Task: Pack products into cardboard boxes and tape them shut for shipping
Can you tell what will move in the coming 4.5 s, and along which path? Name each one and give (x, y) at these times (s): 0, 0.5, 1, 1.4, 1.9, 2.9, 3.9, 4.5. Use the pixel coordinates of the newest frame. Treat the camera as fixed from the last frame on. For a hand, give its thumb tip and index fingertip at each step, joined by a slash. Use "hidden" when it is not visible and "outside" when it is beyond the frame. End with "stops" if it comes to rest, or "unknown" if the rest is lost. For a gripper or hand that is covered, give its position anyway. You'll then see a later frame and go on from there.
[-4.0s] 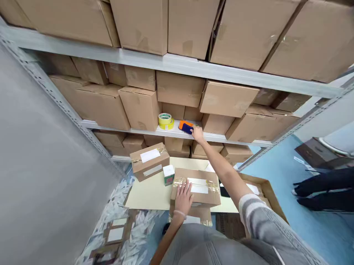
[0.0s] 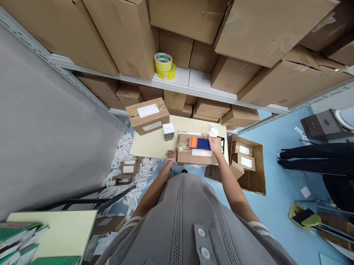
orange and blue tape dispenser: (200, 144) (198, 144) (199, 144) (210, 145) (242, 151) (235, 155) (236, 151) hidden
right hand: (208, 134)/(212, 143) (207, 134)/(210, 145) (206, 135)/(207, 146) (218, 136)/(221, 146) (250, 143)/(252, 153) (242, 148)/(242, 153) (240, 143)/(242, 148) unknown

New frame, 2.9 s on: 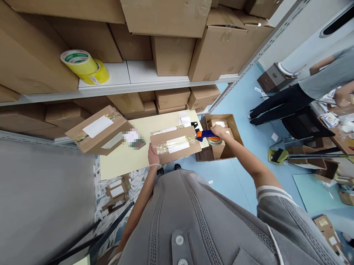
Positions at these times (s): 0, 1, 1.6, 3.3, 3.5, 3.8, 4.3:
orange and blue tape dispenser: (207, 135) (208, 132) hidden (211, 145) (216, 129) (183, 109) (126, 72)

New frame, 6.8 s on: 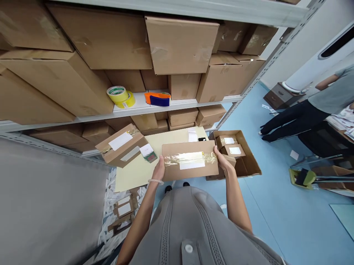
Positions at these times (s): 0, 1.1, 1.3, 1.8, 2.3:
brown shipping box with white labels: (190, 160) (192, 142) (191, 144) (190, 151) (196, 163)
left hand: (161, 155)/(167, 158) (146, 151)/(161, 148) (147, 153)/(160, 150) (155, 164)/(156, 155) (159, 179)/(159, 166)
right hand: (214, 148)/(207, 149) (240, 145)/(224, 140) (235, 144)/(221, 141) (224, 148)/(216, 146) (219, 155)/(214, 150)

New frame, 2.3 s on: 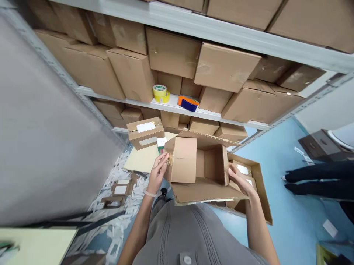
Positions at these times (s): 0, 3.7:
brown shipping box with white labels: (202, 166) outside
right hand: (227, 169)/(223, 164) outside/(16, 244)

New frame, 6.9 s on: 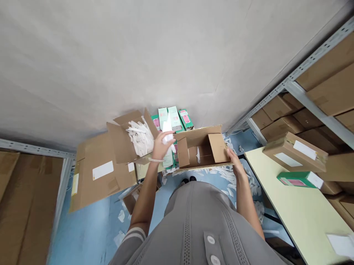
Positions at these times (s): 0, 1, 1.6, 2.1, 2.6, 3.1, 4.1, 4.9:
handful of white paper strips: (168, 135) (200, 157) (195, 156) (195, 156) (195, 156) (195, 156) hidden hidden
handful of white paper strips: hidden hidden hidden hidden hidden (138, 128) (199, 150) (197, 160)
left hand: (174, 139)/(174, 133) (206, 152)/(203, 140) (149, 122)/(142, 116) (161, 146)/(154, 139) unknown

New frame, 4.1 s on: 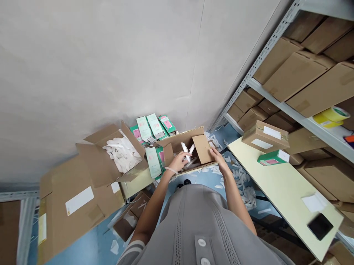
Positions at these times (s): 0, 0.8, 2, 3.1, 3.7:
brown shipping box with white labels: (187, 150) (186, 153) (209, 162) (316, 199) (322, 188)
handful of white paper strips: (188, 152) (187, 162) stops
left hand: (187, 161)/(192, 156) (169, 157)/(167, 145) (183, 158)/(184, 152) (288, 175)/(288, 171) (298, 168)/(295, 163)
right hand: (210, 149)/(207, 145) (210, 152)/(207, 148) (239, 174)/(233, 168) outside/(337, 230) outside/(342, 215)

